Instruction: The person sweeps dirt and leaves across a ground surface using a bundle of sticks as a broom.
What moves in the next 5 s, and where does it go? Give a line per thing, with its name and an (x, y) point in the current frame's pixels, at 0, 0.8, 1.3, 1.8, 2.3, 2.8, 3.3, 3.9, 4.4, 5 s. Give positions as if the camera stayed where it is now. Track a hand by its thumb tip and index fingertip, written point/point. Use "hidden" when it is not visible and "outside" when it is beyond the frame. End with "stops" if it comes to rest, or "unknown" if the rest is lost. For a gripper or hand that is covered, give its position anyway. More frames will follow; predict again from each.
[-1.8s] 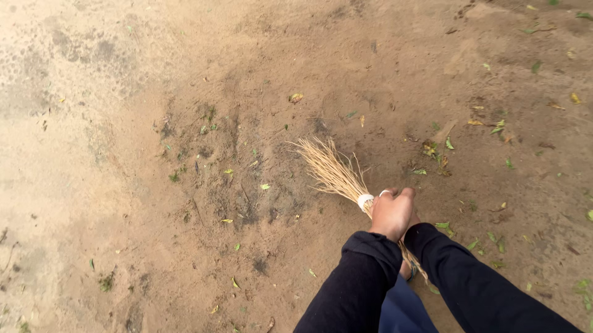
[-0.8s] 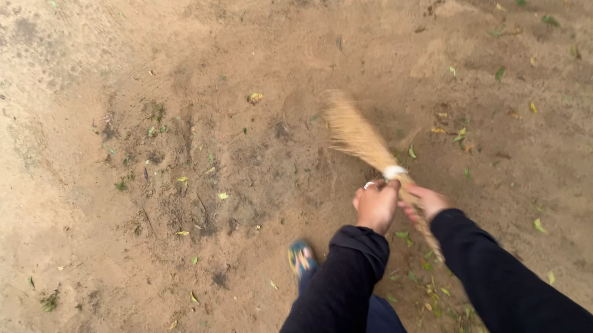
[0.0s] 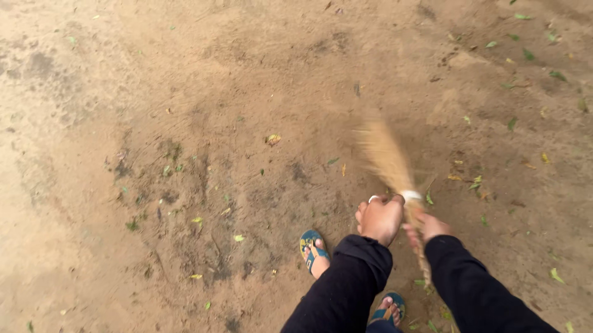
stick broom with white band: (404, 186) (402, 151) (315, 150) (377, 102) (393, 98) (362, 95) (448, 67) (430, 51) (373, 39) (441, 39)
left hand: (400, 199)/(384, 198) (393, 175)/(364, 165) (360, 145)/(333, 146) (383, 109)/(362, 119) (385, 100)/(364, 113) (391, 81)/(383, 98) (414, 52)/(395, 72) (405, 18)/(389, 42) (401, 22)/(390, 45) outside/(438, 17)
right hand: (418, 213)/(412, 219) (405, 165)/(402, 170) (353, 165)/(341, 171) (383, 128)/(378, 128) (410, 115)/(404, 122) (388, 108)/(381, 113) (446, 85)/(435, 100) (439, 66)/(434, 75) (390, 55)/(383, 62) (446, 57)/(440, 69)

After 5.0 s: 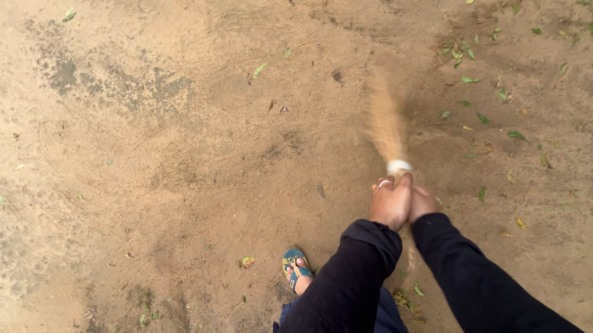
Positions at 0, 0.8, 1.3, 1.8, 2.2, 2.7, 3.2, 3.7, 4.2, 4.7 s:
stick broom with white band: (397, 159) (419, 150) (504, 162) (433, 137) (497, 109) (489, 101) (451, 74) (502, 74) (492, 63) (461, 37)
left hand: (406, 175)/(388, 177) (451, 161)/(437, 165) (480, 159)/(454, 164) (470, 141)/(448, 149) (506, 107)/(478, 121) (491, 104)/(462, 116) (484, 66)/(463, 84) (507, 56)/(492, 81) (528, 48)/(519, 73) (482, 43)/(470, 56)
right hand: (405, 184)/(402, 190) (434, 175)/(430, 176) (502, 176)/(492, 182) (456, 161)/(450, 164) (489, 132)/(482, 142) (496, 120)/(491, 127) (469, 93)/(463, 100) (495, 96)/(491, 104) (506, 83)/(497, 93) (473, 59)/(465, 67)

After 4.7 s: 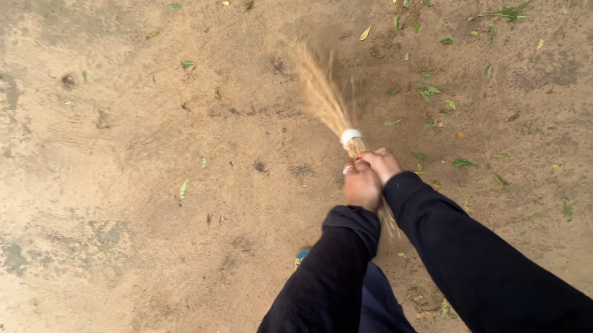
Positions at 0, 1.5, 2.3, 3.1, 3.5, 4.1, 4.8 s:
stick broom with white band: (346, 130) (360, 108) (367, 87) (377, 57) (419, 35) (455, 22) (455, 19)
left hand: (357, 161)/(356, 161) (371, 136)/(383, 135) (375, 99)/(386, 115) (381, 73)/(393, 82) (407, 59)/(420, 71) (432, 26)/(441, 54) (436, 16)/(442, 44)
right hand: (364, 153)/(361, 159) (368, 133)/(368, 130) (374, 104)/(371, 105) (379, 80)/(382, 80) (412, 63)/(424, 63) (440, 39)/(447, 52) (439, 38)/(445, 54)

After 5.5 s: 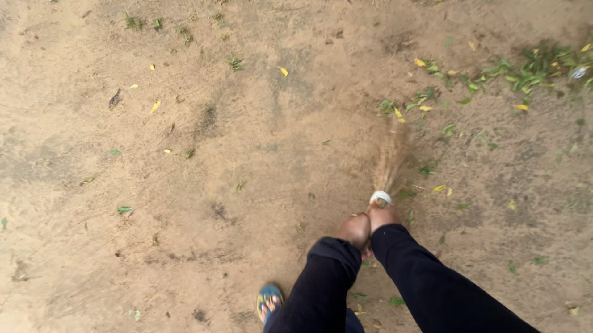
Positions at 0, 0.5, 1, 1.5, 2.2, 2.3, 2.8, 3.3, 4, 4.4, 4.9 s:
stick broom with white band: (383, 187) (341, 171) (352, 143) (379, 145) (391, 130) (415, 133) (369, 118) (402, 106) (437, 105) (452, 121) (424, 99)
left hand: (362, 215)/(373, 239) (344, 203)/(358, 210) (345, 180)/(359, 190) (362, 163)/(371, 178) (396, 126)/(396, 140) (408, 128)/(410, 139) (391, 111)/(391, 120) (435, 100)/(432, 106) (472, 96)/(461, 103) (488, 96)/(477, 109) (490, 82)/(467, 92)
right hand: (371, 203)/(376, 210) (343, 192)/(350, 189) (351, 173)/(362, 165) (374, 163)/(375, 173) (391, 144)/(389, 151) (404, 147)/(401, 153) (381, 133)/(373, 138) (405, 128)/(399, 138) (431, 127)/(423, 134) (442, 136)/(441, 148) (445, 121)/(435, 126)

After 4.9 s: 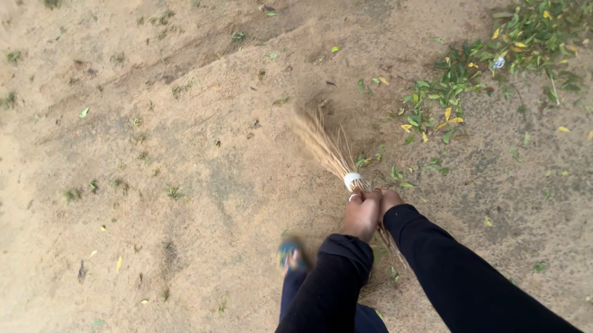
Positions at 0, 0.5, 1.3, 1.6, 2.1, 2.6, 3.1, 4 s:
stick broom with white band: (347, 174) (407, 154) (410, 139) (388, 136) (391, 122) (500, 114) (440, 117) (501, 94)
left hand: (375, 190)/(365, 191) (413, 169)/(399, 172) (422, 145)/(421, 151) (399, 138)/(399, 148) (426, 124)/(418, 133) (492, 98)/(462, 113) (479, 102)/(457, 121) (540, 68)/(523, 88)
right hand: (373, 190)/(367, 195) (406, 180)/(404, 184) (418, 164)/(409, 172) (399, 154)/(399, 167) (400, 145)/(394, 152) (491, 129)/(481, 152) (443, 140)/(447, 144) (495, 115)/(494, 126)

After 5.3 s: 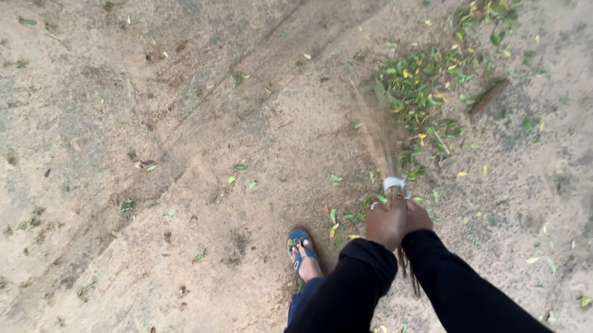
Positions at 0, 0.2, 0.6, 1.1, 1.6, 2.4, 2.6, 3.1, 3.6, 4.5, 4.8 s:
stick broom with white band: (392, 178) (343, 181) (383, 159) (306, 202) (320, 171) (354, 158) (392, 150) (391, 134) (480, 111) (475, 92) (386, 93)
left hand: (398, 198)/(390, 208) (386, 185)/(377, 200) (379, 179)/(366, 191) (366, 171)/(348, 183) (374, 150)/(356, 158) (403, 149)/(392, 161) (407, 153)/(392, 164) (441, 132)/(420, 145) (462, 109)/(436, 123) (456, 90)/(437, 109) (425, 78)/(420, 98)
right hand: (389, 210)/(391, 207) (359, 214)/(361, 208) (382, 184)/(386, 187) (346, 193)/(335, 192) (346, 192)/(343, 179) (380, 180)/(377, 177) (407, 168)/(409, 174) (410, 159)/(411, 169) (469, 123)/(456, 147) (473, 110)/(461, 133) (410, 105)/(405, 118)

